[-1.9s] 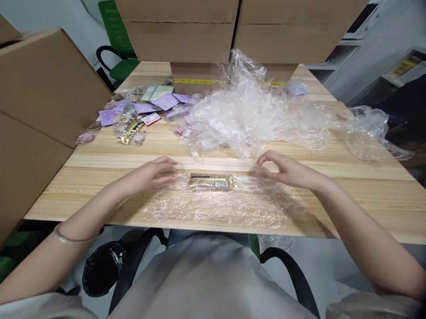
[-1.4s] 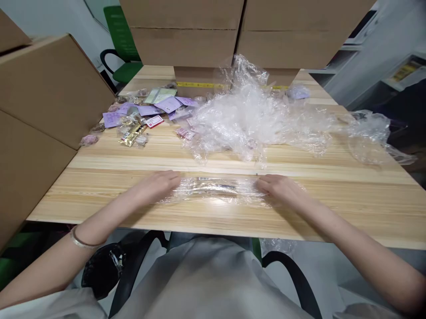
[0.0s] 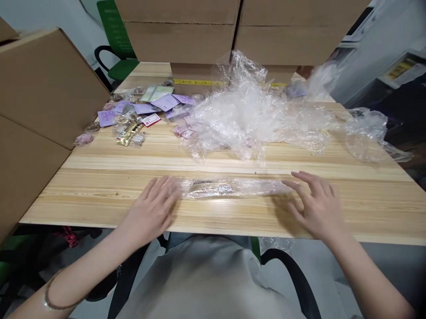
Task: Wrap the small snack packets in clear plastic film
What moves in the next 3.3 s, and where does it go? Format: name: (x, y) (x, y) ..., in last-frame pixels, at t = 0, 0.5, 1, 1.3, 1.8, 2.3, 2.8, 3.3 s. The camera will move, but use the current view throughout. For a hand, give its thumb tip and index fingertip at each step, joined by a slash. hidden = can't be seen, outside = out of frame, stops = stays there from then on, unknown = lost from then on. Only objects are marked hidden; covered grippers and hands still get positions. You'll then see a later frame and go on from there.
clear plastic film sheet: (223, 187) (219, 186) (208, 186) (197, 187) (194, 186) (191, 187) (208, 182) (213, 185)
left hand: (175, 206)/(185, 190) (236, 210)/(233, 185) (235, 209)/(234, 185) (234, 211)/(230, 190) (232, 210)/(229, 190) (184, 205)/(184, 205) (220, 204)/(218, 178) (218, 208)/(222, 185)
right hand: (287, 197)/(280, 183) (260, 186)/(254, 172) (254, 182)/(247, 168) (226, 186)/(224, 174) (220, 184)/(213, 173) (223, 188)/(214, 172) (218, 188)/(220, 167) (223, 202)/(214, 176)

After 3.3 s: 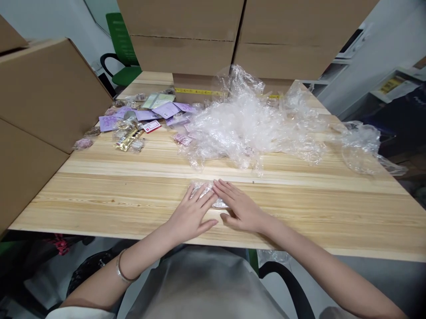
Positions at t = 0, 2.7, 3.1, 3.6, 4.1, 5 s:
gold snack packet: (213, 197) (297, 81) (302, 98) hidden hidden hidden
clear plastic film sheet: (210, 195) (297, 80) (302, 97) hidden hidden hidden
clear plastic film sheet: hidden hidden (208, 182) (207, 183) (215, 190) (225, 204)
heap of crumpled clear film: (243, 124) (243, 124) (243, 131) (235, 127) (240, 128) (241, 128)
left hand: (216, 218)/(220, 195) (222, 180)/(227, 177) (211, 167)/(208, 164) (194, 159)/(193, 159) (214, 172)/(202, 155) (215, 170)/(214, 173)
right hand: (221, 211)/(212, 185) (290, 95)/(289, 97) (223, 201)/(213, 194) (243, 161)/(242, 152) (235, 169)/(223, 170) (262, 153)/(250, 155)

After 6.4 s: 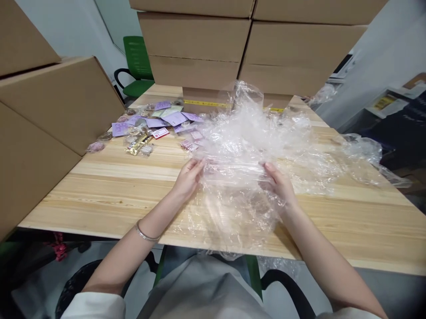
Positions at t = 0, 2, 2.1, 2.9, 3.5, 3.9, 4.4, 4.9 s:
bunch of purple snack packets: (182, 118) (182, 118) (182, 118) (186, 116) (187, 103) (227, 196) (221, 202) (217, 198)
clear plastic film sheet: (230, 204) (214, 210) (211, 204) stops
left hand: (209, 160)/(208, 162) (180, 144)/(175, 136) (184, 145)/(180, 137) (180, 125)/(180, 115) (175, 106)/(178, 109) (213, 199)/(223, 195) (210, 213)/(214, 197) (211, 224)/(206, 218)

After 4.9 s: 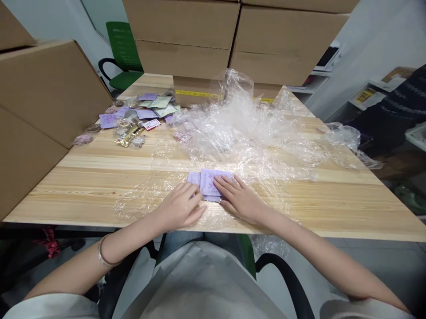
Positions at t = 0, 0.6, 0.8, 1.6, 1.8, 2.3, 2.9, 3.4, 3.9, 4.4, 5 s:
bunch of purple snack packets: (210, 184) (210, 183) (210, 183) (211, 181) (211, 179) (210, 195) (209, 186) (210, 189) (211, 188) (203, 183) (201, 182)
clear plastic film sheet: (206, 188) (208, 186) (209, 181) (210, 181) (211, 180) (210, 187) (209, 186) (210, 187) (211, 187) (207, 184) (203, 183)
left hand: (205, 208)/(200, 204) (170, 209)/(171, 212) (166, 182)/(162, 192) (183, 189)/(202, 178) (181, 190)/(199, 180) (177, 196)/(182, 201) (177, 185)/(179, 189) (169, 178)/(160, 181) (173, 198)/(186, 185) (164, 174)/(164, 179) (179, 196)/(182, 181)
right hand: (222, 201)/(213, 183) (249, 209)/(241, 209) (252, 185)/(249, 192) (238, 192)/(225, 180) (243, 191)/(228, 181) (249, 196)/(238, 194) (242, 188)/(241, 184) (250, 182)/(261, 191) (251, 202)/(239, 187) (249, 180)/(244, 184) (225, 197)/(215, 176)

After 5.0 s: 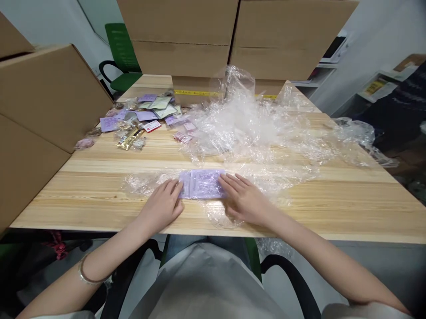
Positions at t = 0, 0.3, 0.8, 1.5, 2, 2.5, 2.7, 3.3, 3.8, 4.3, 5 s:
bunch of purple snack packets: (202, 184) (203, 178) (205, 164) (229, 150) (219, 153) (212, 149) (215, 151) (219, 153) (331, 126) (293, 96) (289, 110)
clear plastic film sheet: (205, 185) (205, 181) (207, 173) (223, 155) (219, 154) (213, 151) (216, 153) (219, 154) (331, 126) (293, 96) (289, 110)
clear plastic film sheet: hidden hidden hidden hidden hidden hidden hidden (235, 193) (235, 193) (235, 193) (246, 199)
left hand: (181, 199)/(183, 183) (185, 195)/(183, 174) (195, 181)/(196, 157) (222, 169)/(224, 142) (217, 156)/(216, 149) (213, 155)/(208, 146) (215, 156)/(210, 146) (216, 157)/(215, 151) (218, 162)/(220, 164) (221, 171)/(227, 176) (230, 199)/(226, 169)
right hand: (227, 200)/(217, 178) (233, 179)/(225, 158) (229, 166)/(221, 150) (226, 151)/(219, 140) (229, 147)/(216, 143) (239, 146)/(219, 140) (220, 158)/(217, 149) (217, 159)/(216, 152) (345, 122)/(338, 118) (293, 96)/(297, 94) (293, 113)/(290, 113)

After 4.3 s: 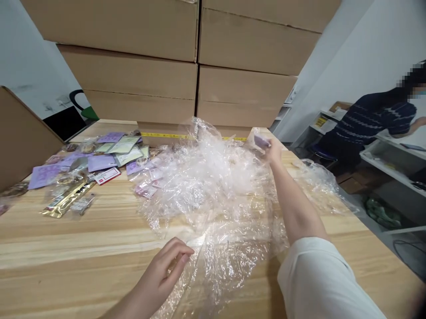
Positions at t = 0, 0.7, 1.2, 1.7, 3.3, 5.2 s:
bunch of purple snack packets: (262, 142) (258, 173) (274, 138) (256, 149) stops
clear plastic film sheet: (262, 142) (258, 173) (274, 138) (256, 149) stops
clear plastic film sheet: (223, 261) (223, 284) (219, 287) (219, 287) (214, 258) (168, 309)
left hand: (186, 255)/(195, 259) (200, 296)/(197, 237) (197, 284)/(199, 241) (193, 272)/(200, 252) (165, 252)/(157, 213) (118, 237)/(136, 203)
right hand: (262, 142)/(265, 140) (263, 176)/(260, 173) (277, 136)/(274, 140) (264, 166)/(265, 163) (232, 258)/(221, 243) (227, 251)/(225, 254)

